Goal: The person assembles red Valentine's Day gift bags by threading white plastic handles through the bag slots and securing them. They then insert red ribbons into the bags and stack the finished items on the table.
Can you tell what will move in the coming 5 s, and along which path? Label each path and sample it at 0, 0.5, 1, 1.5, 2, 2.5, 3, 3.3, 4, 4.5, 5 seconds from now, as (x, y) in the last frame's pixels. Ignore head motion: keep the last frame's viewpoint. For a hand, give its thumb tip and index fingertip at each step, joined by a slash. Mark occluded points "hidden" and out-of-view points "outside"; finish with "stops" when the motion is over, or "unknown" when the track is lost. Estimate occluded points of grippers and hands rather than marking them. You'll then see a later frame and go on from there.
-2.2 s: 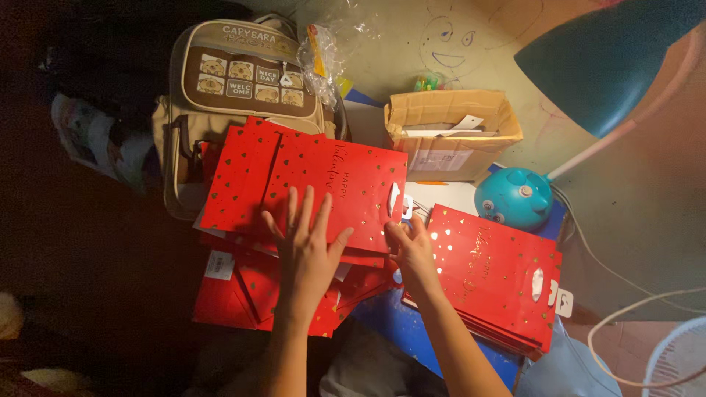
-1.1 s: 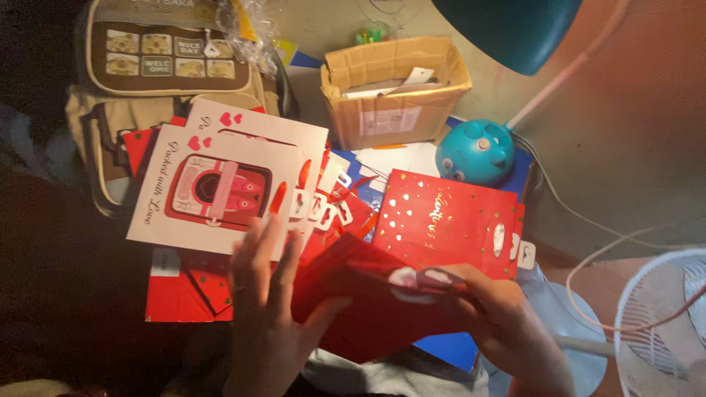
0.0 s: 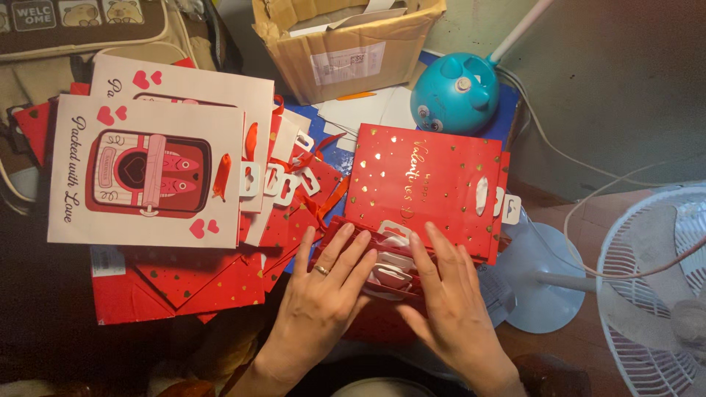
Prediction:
bunch of red Valentine's gift bags with gold hearts: (381, 276) (387, 268) (381, 280) (391, 288) (400, 297) (396, 294) (393, 304) (397, 298) (395, 297) (383, 278) (393, 278)
left hand: (367, 301)/(375, 247) (346, 292)/(355, 265) (351, 314)/(353, 309) (372, 346)/(365, 344) (385, 282)/(387, 262) (379, 290)/(377, 283) (373, 287)/(373, 279) (379, 292)/(375, 279) (373, 322)/(373, 300) (423, 333)/(428, 316) (408, 328)/(402, 317)
right hand: (401, 310)/(417, 237) (398, 315)/(400, 298) (399, 290)/(398, 282) (428, 317)/(422, 300) (404, 356)/(408, 316) (417, 352)/(410, 338) (402, 380)/(402, 377) (410, 359)/(413, 337) (414, 354)/(422, 344) (411, 368)/(418, 360) (415, 355)/(419, 345)

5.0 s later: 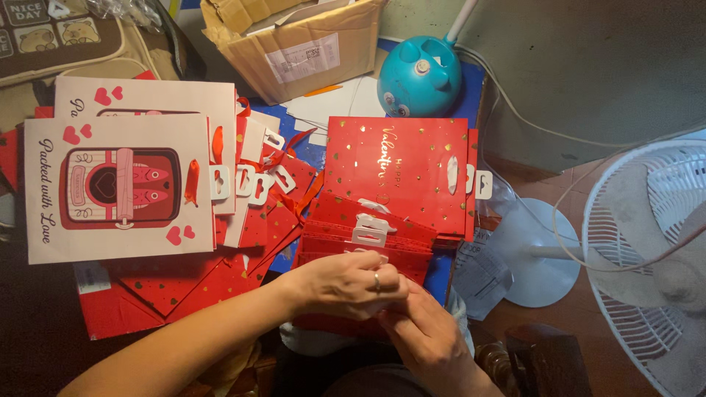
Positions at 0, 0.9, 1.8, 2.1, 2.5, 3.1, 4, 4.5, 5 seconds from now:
bunch of red Valentine's gift bags with gold hearts: (362, 249) (362, 271) (365, 268) (364, 265) (368, 273) (370, 273) (367, 269) (368, 271) (363, 283)
left hand: (382, 297)/(376, 287) (344, 329)/(342, 321) (346, 250)/(345, 242) (342, 277)/(337, 273) (337, 290)/(335, 284) (342, 280)/(344, 254) (359, 299)/(361, 229) (341, 282)/(342, 269) (349, 290)/(332, 286)
right hand: (388, 320)/(388, 309) (384, 342)/(390, 346) (386, 328)/(384, 279) (394, 321)/(389, 292) (388, 334)/(383, 317) (391, 332)/(384, 320) (394, 317)/(375, 284) (388, 319)/(394, 286) (390, 338)/(370, 328)

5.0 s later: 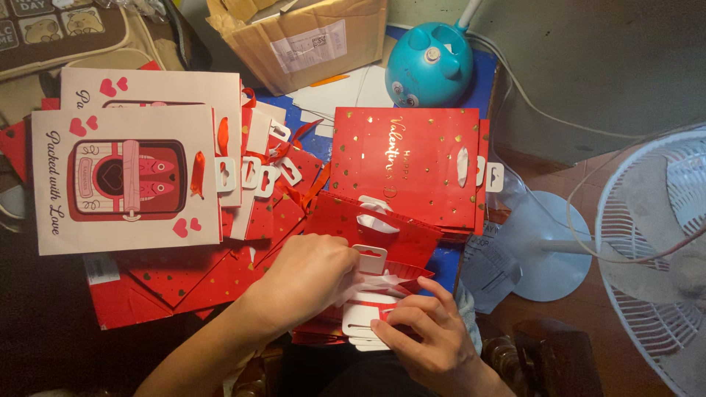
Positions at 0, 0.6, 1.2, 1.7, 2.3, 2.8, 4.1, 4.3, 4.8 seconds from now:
left hand: (355, 285)/(338, 281) (345, 279)/(341, 268) (367, 256)/(359, 248) (332, 257)/(346, 233) (349, 269)/(339, 268) (360, 291)/(348, 276) (353, 264)/(344, 262) (353, 285)/(361, 253) (352, 272)/(356, 261)
right hand: (397, 334)/(377, 324) (398, 338)/(383, 326) (381, 317)/(379, 287) (394, 314)/(384, 276) (398, 314)/(387, 287) (396, 316)/(385, 297) (397, 335)/(386, 326) (393, 328)/(383, 312) (397, 335)/(383, 324)

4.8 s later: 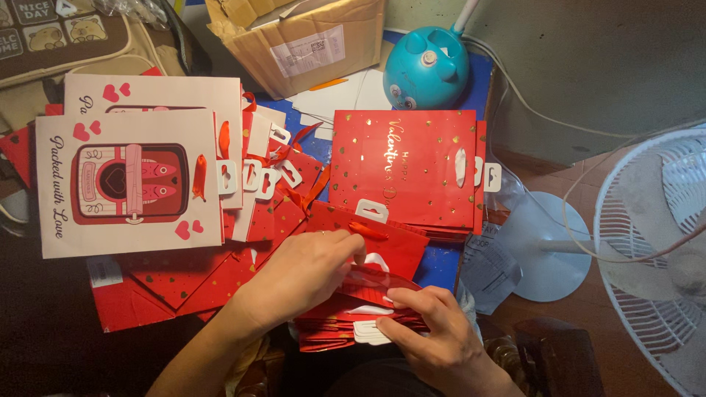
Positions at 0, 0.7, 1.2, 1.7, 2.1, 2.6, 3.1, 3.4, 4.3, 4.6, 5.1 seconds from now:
bunch of red Valentine's gift bags with gold hearts: (362, 287) (365, 291) (367, 286) (371, 287) (360, 313) (368, 289) (370, 284) (369, 285) (368, 289) (364, 294) (425, 176)
left hand: (352, 270)/(356, 258) (391, 304)/(387, 295) (358, 282)/(355, 275) (360, 291)/(359, 271) (355, 260)/(358, 251) (360, 295)/(360, 297) (357, 325)/(355, 298) (344, 231)/(352, 202) (355, 293)/(344, 217) (329, 283)/(320, 226) (264, 237)/(195, 175)
right hand: (396, 331)/(383, 320) (397, 340)/(388, 328) (397, 331)/(391, 318) (399, 334)/(390, 316) (393, 374)/(391, 374) (402, 328)/(398, 311) (379, 331)/(377, 297) (374, 331)/(381, 306) (378, 300)/(391, 226) (409, 303)/(404, 276) (493, 190)/(541, 160)

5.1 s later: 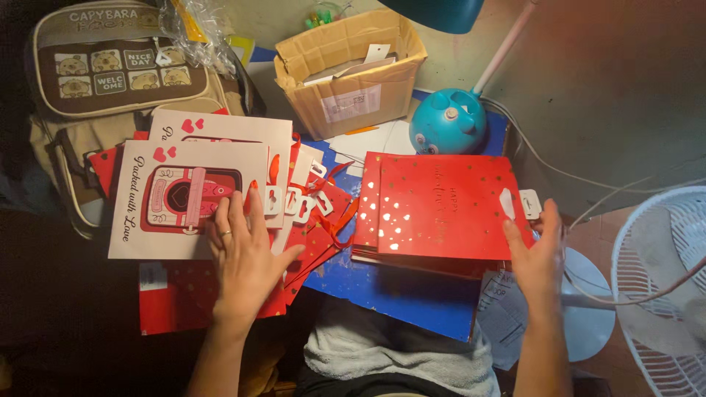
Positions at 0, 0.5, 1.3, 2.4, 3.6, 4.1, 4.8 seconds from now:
bunch of white 'Packed with Love' gift bags: (190, 200) (190, 200) (297, 222) (402, 294) (398, 299) (399, 291) (391, 304)
left hand: (299, 248)/(252, 188) (265, 228)/(250, 182) (342, 304)/(318, 243) (392, 299)/(355, 217) (381, 310)/(345, 247) (368, 286)/(363, 233) (371, 336)/(357, 232)
right hand: (506, 224)/(549, 199) (363, 252)/(358, 226) (375, 233)/(371, 212) (422, 315)/(438, 238) (428, 320)/(439, 262) (407, 339)/(400, 326) (406, 375)/(399, 368)

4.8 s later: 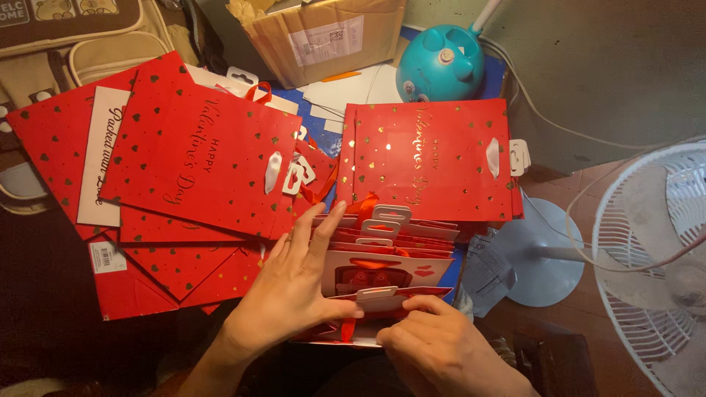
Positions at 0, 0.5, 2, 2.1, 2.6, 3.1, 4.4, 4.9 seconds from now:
bunch of white 'Packed with Love' gift bags: (377, 278) (376, 274) (371, 294) (371, 295) (369, 287) stops
left hand: (357, 313)/(339, 202) (357, 300)/(338, 206) (349, 257)/(328, 241) (347, 258)/(327, 242) (348, 267)/(327, 247) (344, 271)/(335, 245) (335, 258)/(336, 227) (334, 260)/(338, 241)
right hand: (394, 351)/(387, 347) (407, 340)/(406, 325) (379, 365)/(377, 354) (387, 364)/(378, 346) (395, 361)/(398, 334) (389, 333)/(384, 312) (378, 333)/(367, 309) (390, 341)/(372, 290)

